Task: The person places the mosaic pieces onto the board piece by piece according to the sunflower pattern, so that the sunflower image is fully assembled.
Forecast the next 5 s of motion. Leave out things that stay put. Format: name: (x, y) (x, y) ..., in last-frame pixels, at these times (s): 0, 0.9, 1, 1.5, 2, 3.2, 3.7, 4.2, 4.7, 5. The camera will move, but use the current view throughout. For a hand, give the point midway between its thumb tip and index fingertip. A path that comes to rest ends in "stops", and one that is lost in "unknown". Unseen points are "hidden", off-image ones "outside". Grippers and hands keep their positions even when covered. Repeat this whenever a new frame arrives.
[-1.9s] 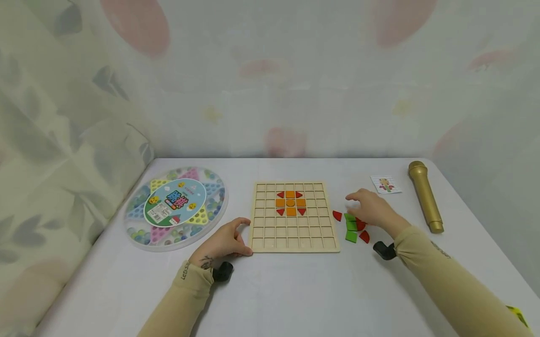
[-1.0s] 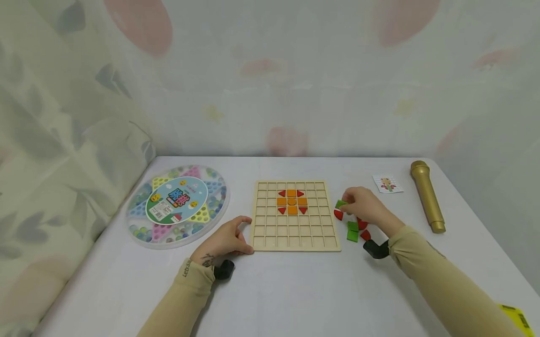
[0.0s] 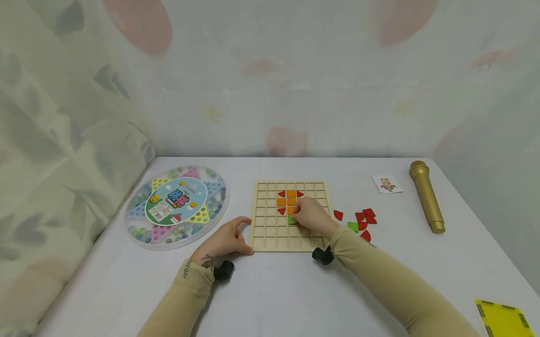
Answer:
green square mosaic tile: (353, 226) (353, 226) (353, 226) (353, 226) (351, 226) (293, 230) stops
right hand: (288, 219) (324, 206) (333, 210) (344, 231) (344, 227) (288, 229) (295, 218) (339, 230) (346, 241) (340, 233)

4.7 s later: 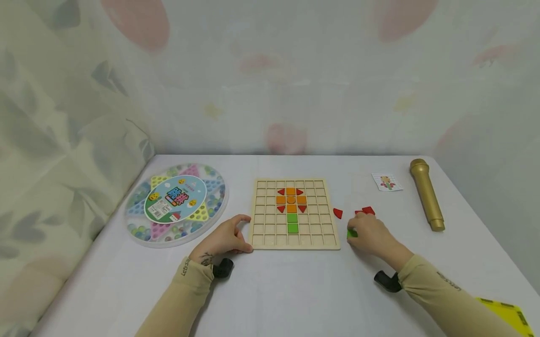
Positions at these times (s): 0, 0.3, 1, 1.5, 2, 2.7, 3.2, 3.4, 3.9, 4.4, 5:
green square mosaic tile: (352, 233) (348, 229) (298, 239) (294, 239) stops
red quarter-circle mosaic tile: (338, 213) (338, 213) (338, 213) (338, 213) (338, 213) (338, 212) (338, 202) (325, 200) (304, 212) (303, 219) (303, 219)
right hand: (345, 239) (340, 231) (293, 236) (290, 239) (302, 215) (333, 215) (327, 205) (314, 203) (299, 215) stops

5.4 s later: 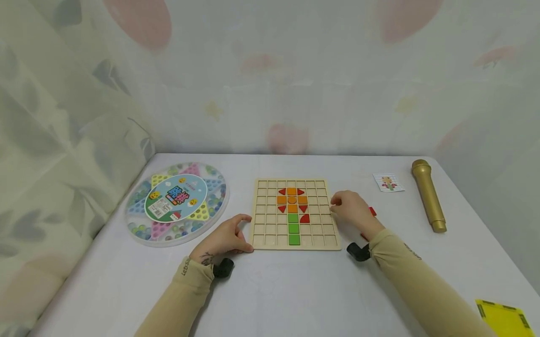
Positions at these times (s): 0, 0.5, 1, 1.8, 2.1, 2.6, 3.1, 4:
red quarter-circle mosaic tile: (372, 211) (372, 211) (368, 210) (364, 206) (349, 197) (316, 217) stops
right hand: (327, 207) (369, 207) (365, 212) (359, 206) (341, 198) (311, 216) (307, 218) (352, 204)

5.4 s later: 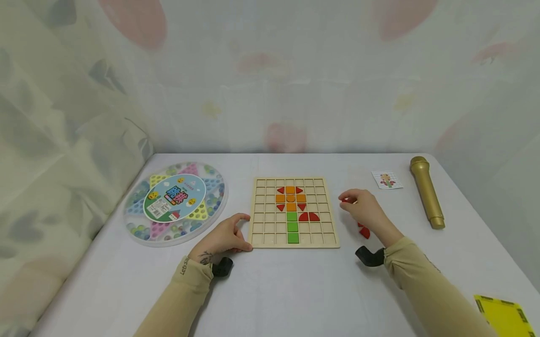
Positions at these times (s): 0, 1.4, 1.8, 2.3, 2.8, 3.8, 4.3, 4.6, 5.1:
red quarter-circle mosaic tile: (347, 199) (304, 226) stops
red quarter-circle mosaic tile: (357, 213) (357, 213) (357, 213) (357, 213) (356, 211) (353, 208) (313, 193) (285, 210) (280, 217)
right hand: (336, 202) (299, 225) (298, 227) (301, 218) (330, 200) (350, 212) (303, 194) (279, 211) (272, 214)

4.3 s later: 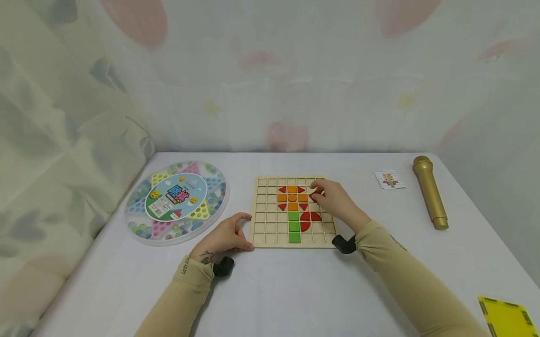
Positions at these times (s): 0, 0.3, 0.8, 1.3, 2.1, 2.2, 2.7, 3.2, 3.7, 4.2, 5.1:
red quarter-circle mosaic tile: (315, 193) (286, 210) (282, 217) stops
red quarter-circle mosaic tile: (364, 222) (364, 222) (364, 222) (364, 222) hidden hidden hidden (363, 220) (308, 198) (272, 207) (270, 217)
right hand: (305, 194) (281, 211) (274, 214) (273, 215) (294, 197) (304, 195) (353, 218) (356, 224) (301, 201) (265, 206) (266, 217)

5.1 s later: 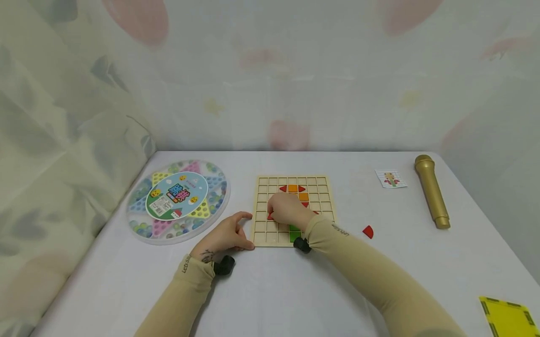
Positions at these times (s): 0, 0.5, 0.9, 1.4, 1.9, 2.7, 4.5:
red quarter-circle mosaic tile: (368, 231) (368, 231) (368, 231) (367, 229) (362, 220) (285, 221) (284, 226)
right hand: (266, 216) (279, 207) (331, 207) (363, 234) (354, 226) (281, 219) (279, 225)

